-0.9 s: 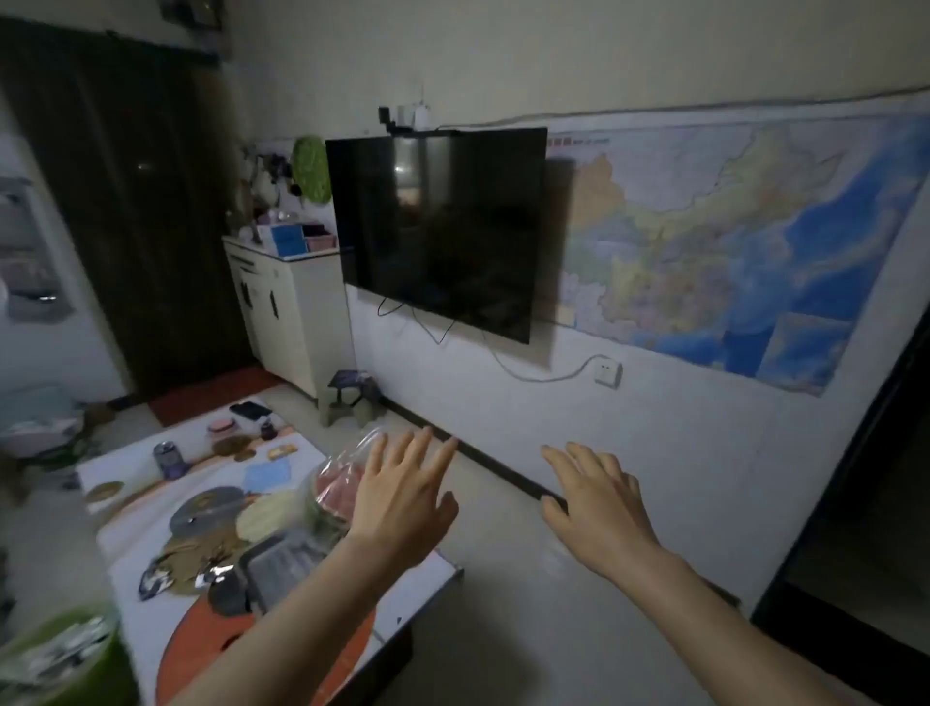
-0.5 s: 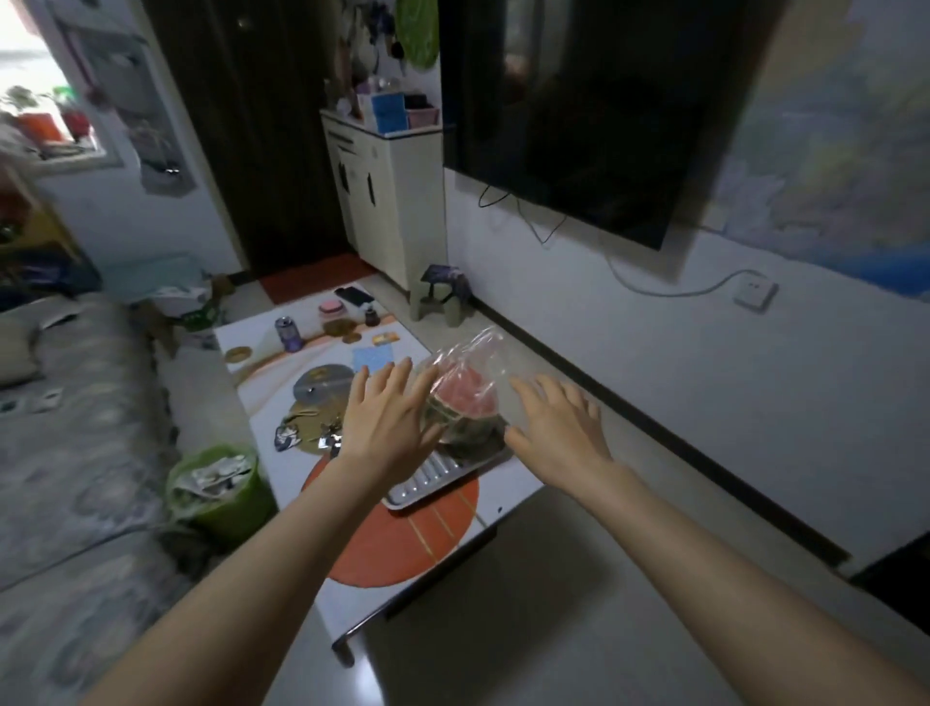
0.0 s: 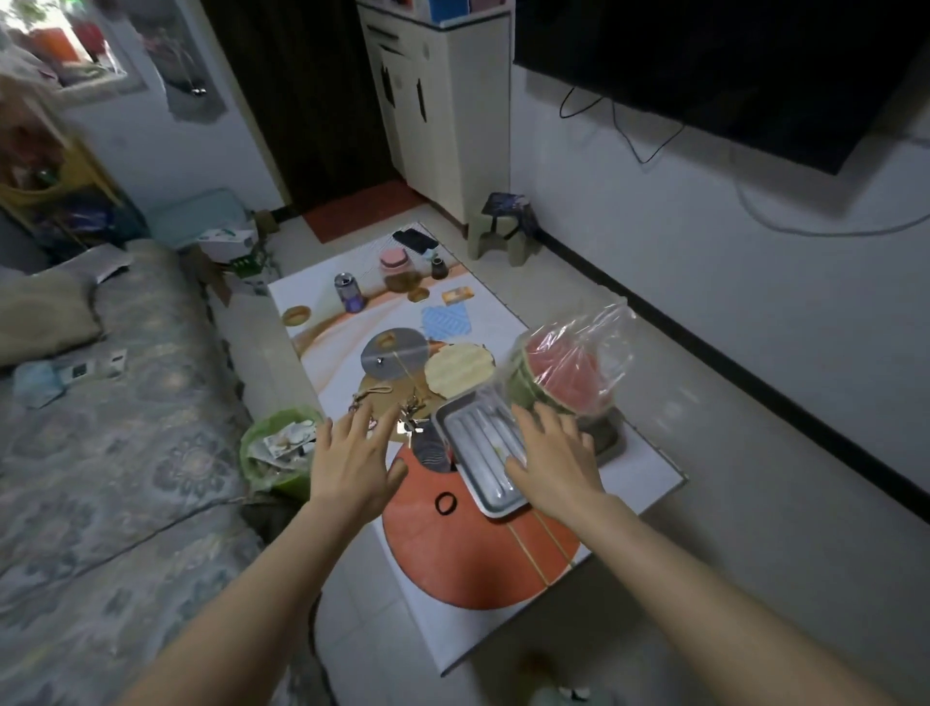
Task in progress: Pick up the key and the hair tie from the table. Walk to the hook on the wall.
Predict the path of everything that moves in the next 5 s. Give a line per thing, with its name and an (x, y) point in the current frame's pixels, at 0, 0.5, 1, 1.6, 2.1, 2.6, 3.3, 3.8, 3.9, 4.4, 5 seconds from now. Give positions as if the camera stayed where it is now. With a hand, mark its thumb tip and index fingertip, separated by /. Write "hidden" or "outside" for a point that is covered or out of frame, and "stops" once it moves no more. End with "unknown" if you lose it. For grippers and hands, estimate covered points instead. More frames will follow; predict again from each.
bunch of keys with yellow tag: (411, 418) (411, 418) (411, 418) (411, 418) (408, 405) (405, 388) (546, 473) (718, 413) (780, 405) (909, 260) (761, 91)
cream hair tie with cat charm: (365, 403) (365, 403) (365, 403) (365, 403) (363, 378) (368, 345) (468, 388) (657, 330) (714, 320) (844, 219) (736, 44)
left hand: (406, 450)/(394, 399) (361, 392)/(360, 363) (354, 384)/(363, 365) (367, 390)/(369, 380) (369, 369)/(365, 370) (386, 337)/(375, 343) (481, 387)/(468, 403) (661, 331)/(653, 348) (713, 323)/(707, 342) (826, 223)/(826, 242) (714, 56)/(722, 67)
right hand: (510, 452)/(515, 400) (431, 401)/(441, 375) (394, 409)/(415, 398) (400, 401)/(420, 400) (399, 395)/(407, 396) (412, 374)/(398, 366) (570, 442)/(548, 444) (770, 374)/(735, 375) (837, 364)/(797, 369) outside/(918, 218) (777, 44)/(759, 65)

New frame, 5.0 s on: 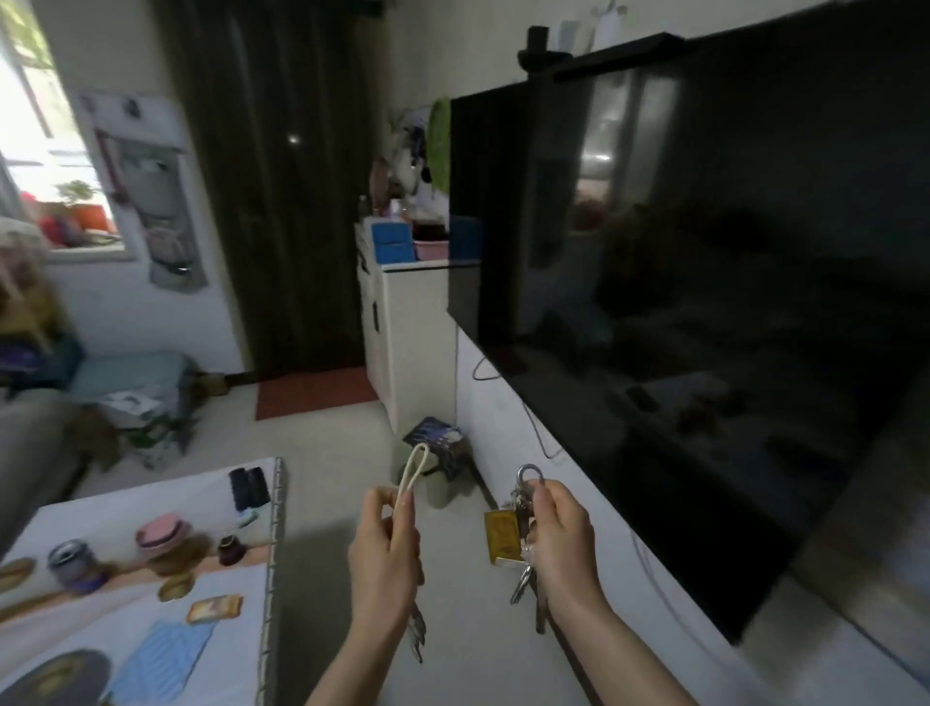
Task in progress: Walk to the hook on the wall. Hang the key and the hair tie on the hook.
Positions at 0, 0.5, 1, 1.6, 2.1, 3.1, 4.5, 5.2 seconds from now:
bunch of keys with yellow tag: (519, 539) (414, 349) (372, 250) (340, 204) (348, 178) (392, 133) (403, 131) (417, 141)
cream hair tie with cat charm: (405, 502) (331, 331) (329, 232) (304, 191) (322, 166) (393, 125) (403, 141) (402, 143)
left hand: (408, 487)/(412, 513) (330, 334)/(333, 345) (329, 233)/(332, 240) (307, 195)/(309, 202) (327, 170)/(327, 174) (393, 122)/(395, 124) (405, 139)/(401, 140) (401, 149)/(401, 144)
right hand: (537, 478)/(518, 496) (423, 322)/(412, 332) (379, 231)/(371, 238) (346, 190)/(340, 196) (355, 166)/(350, 170) (395, 122)/(395, 125) (404, 117)/(408, 125) (417, 131)/(424, 141)

